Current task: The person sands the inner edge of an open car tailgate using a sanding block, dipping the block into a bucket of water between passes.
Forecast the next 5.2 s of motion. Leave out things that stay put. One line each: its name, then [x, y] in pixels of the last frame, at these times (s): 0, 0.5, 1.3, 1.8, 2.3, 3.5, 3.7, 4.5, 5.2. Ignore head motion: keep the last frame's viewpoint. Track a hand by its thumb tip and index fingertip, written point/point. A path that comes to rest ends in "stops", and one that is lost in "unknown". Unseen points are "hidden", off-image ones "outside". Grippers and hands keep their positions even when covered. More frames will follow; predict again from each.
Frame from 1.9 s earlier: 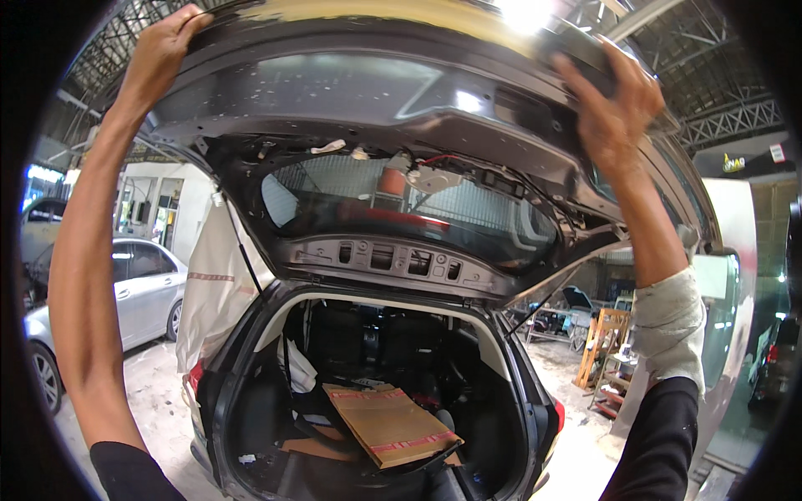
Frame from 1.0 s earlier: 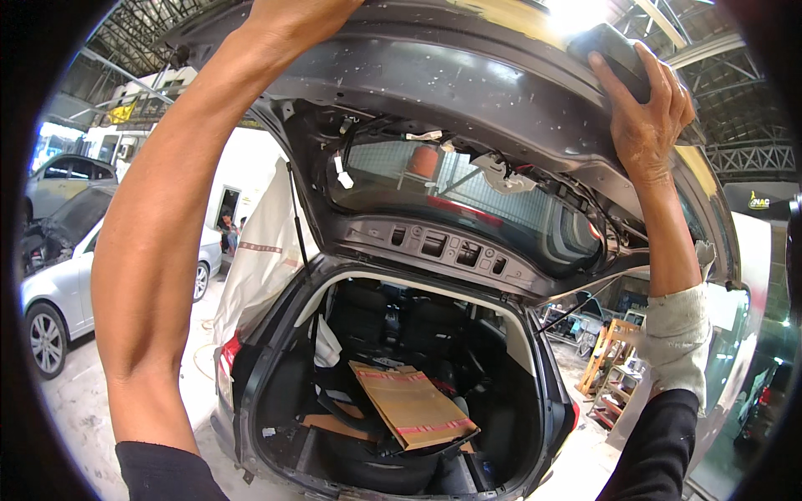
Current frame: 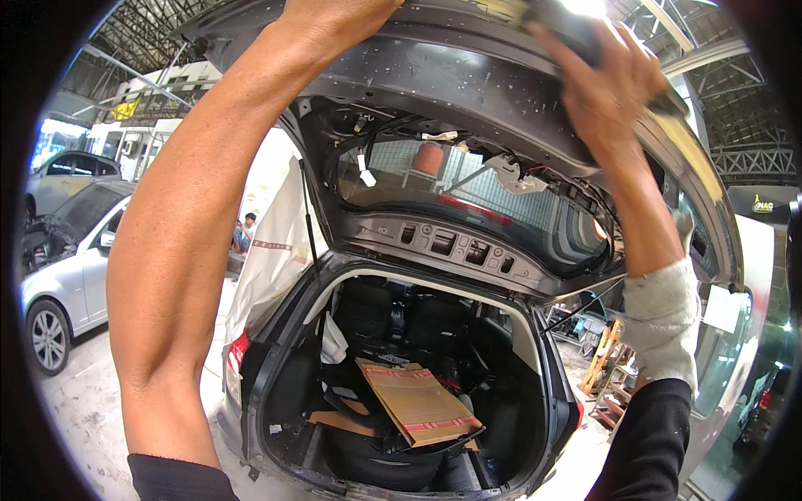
dark rectangular sanding block: [586, 45] [564, 28] [649, 86] [655, 90] [667, 107] [710, 163] [706, 155] [450, 486] outside
left hand: outside outside outside outside outside outside outside [364, 191]/[369, 164] outside
right hand: [573, 54]/[533, 27] [558, 43]/[501, 13] [628, 90]/[606, 64] [608, 75]/[594, 47] [631, 94]/[620, 64] [702, 177]/[699, 156] [701, 170]/[696, 146] [451, 480]/[463, 465] outside

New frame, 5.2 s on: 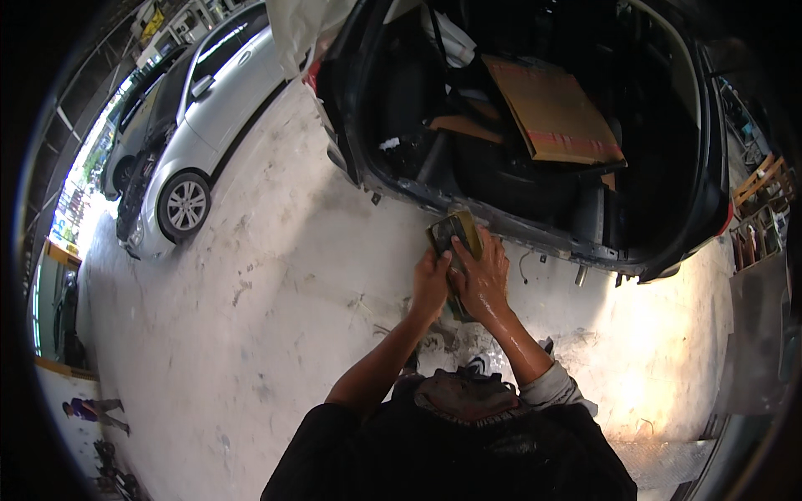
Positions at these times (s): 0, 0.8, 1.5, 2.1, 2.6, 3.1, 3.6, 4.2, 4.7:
dark rectangular sanding block: [460, 261] [474, 339] [483, 311] [472, 309] [484, 298] [574, 344] [723, 237] hidden hidden
left hand: [448, 252]/[451, 241] [471, 332]/[466, 321] [455, 318]/[452, 313] [464, 303]/[465, 299] [449, 305]/[447, 306] [360, 281]/[358, 277] unknown
right hand: [457, 274]/[459, 237] [470, 342]/[476, 326] [485, 296]/[483, 299] [473, 293]/[476, 291] [476, 294]/[480, 288] [565, 333]/[574, 321] [711, 250]/[734, 226] unknown

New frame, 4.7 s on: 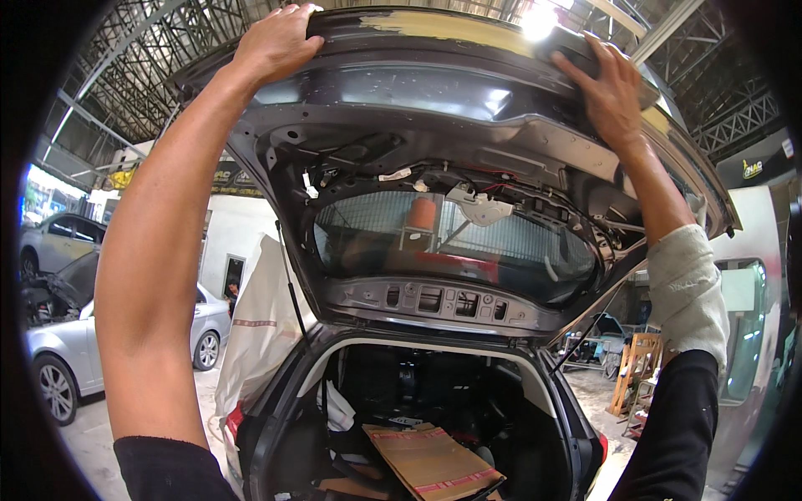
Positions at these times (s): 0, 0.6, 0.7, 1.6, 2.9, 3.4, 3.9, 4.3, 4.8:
dark rectangular sanding block: [589, 63] [525, 33] [504, 33] [556, 45] [493, 33] [616, 77] [624, 85] [619, 80] [521, 32]
left hand: [308, 34]/[306, 6] [314, 32]/[311, 19] [311, 33]/[307, 22] [319, 31]/[317, 11] [304, 35]/[307, 18] [300, 29]/[299, 9] [290, 31]/[287, 9] [300, 31]/[300, 15] [302, 30]/[303, 16]
right hand: [591, 72]/[556, 48] [535, 54]/[483, 35] [477, 41]/[434, 22] [560, 58]/[515, 38] [427, 23]/[389, 12] [597, 85]/[569, 60] [613, 89]/[589, 68] [616, 88]/[592, 68] [537, 46]/[483, 27]

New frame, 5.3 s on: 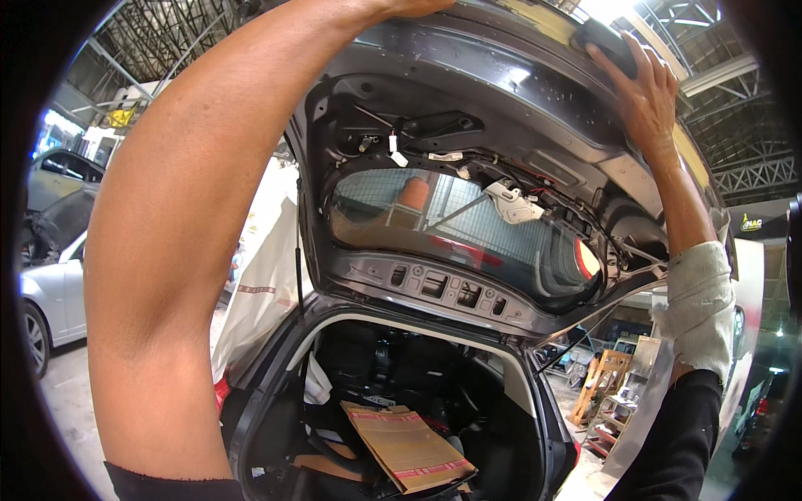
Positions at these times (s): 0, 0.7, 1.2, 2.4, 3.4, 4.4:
dark rectangular sanding block: [614, 53] [597, 36] [604, 38] [593, 24] [595, 41] outside
left hand: outside outside outside outside outside [349, 491]/[345, 491]
right hand: [619, 72]/[580, 42] [562, 35]/[524, 5] [590, 50]/[543, 20] [576, 41]/[524, 13] [593, 57]/[556, 27] outside

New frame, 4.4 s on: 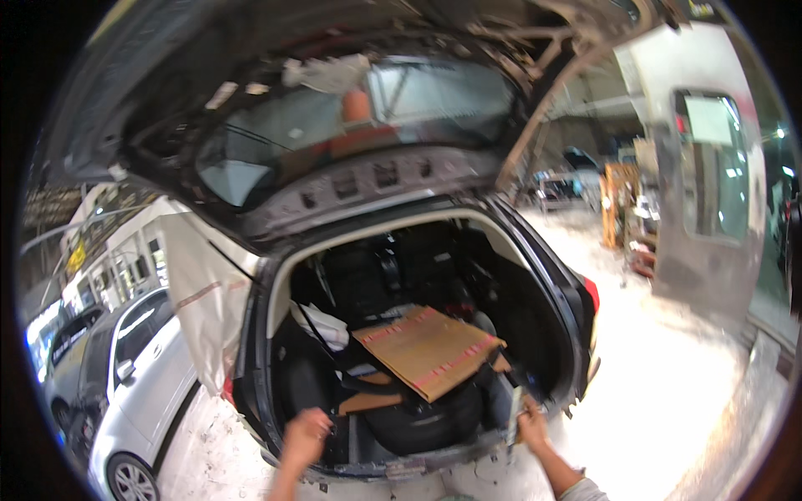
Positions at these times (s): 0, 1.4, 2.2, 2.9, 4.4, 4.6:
dark rectangular sanding block: [515, 417] outside outside outside outside outside
left hand: [325, 424]/[326, 425] outside outside outside outside outside
right hand: [519, 415]/[524, 396] outside/[501, 498] outside outside outside outside

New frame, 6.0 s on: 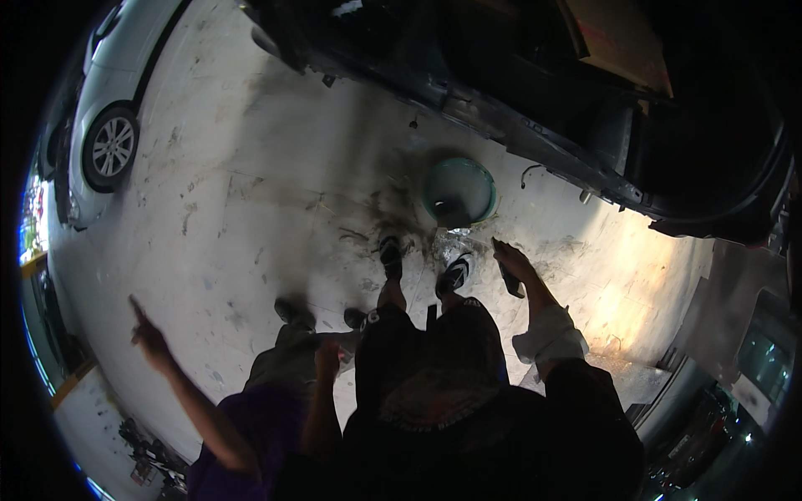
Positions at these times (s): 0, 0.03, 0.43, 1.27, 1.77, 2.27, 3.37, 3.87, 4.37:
dark rectangular sanding block: [508, 268] [505, 256] [473, 195] [464, 198] [574, 218] [750, 276] hidden hidden hidden
left hand: [341, 342]/[339, 341] [341, 343]/[341, 343] [338, 381]/[336, 383] [330, 344]/[329, 343] [326, 287]/[327, 285] [357, 199]/[357, 191] unknown
right hand: [496, 251]/[500, 236] [491, 243]/[495, 228] [467, 189]/[475, 183] [467, 189]/[466, 185] [536, 256]/[524, 253] [762, 279]/[774, 256] unknown

